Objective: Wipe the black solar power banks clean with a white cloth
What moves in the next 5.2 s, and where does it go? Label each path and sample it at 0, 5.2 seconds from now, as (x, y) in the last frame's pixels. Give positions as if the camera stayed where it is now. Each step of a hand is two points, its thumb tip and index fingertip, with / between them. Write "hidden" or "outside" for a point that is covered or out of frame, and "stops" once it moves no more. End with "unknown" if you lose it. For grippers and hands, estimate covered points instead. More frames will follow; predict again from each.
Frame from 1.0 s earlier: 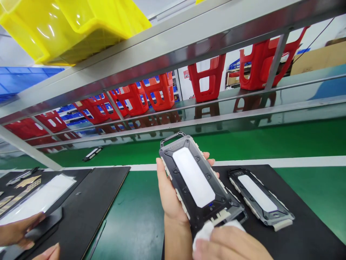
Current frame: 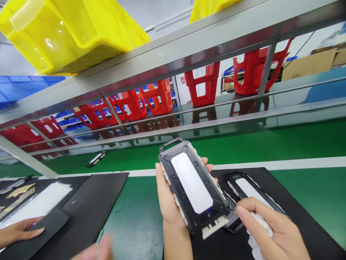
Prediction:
black solar power bank: (192, 184) (153, 166)
right hand: (240, 208)/(239, 224) (209, 187)/(216, 206)

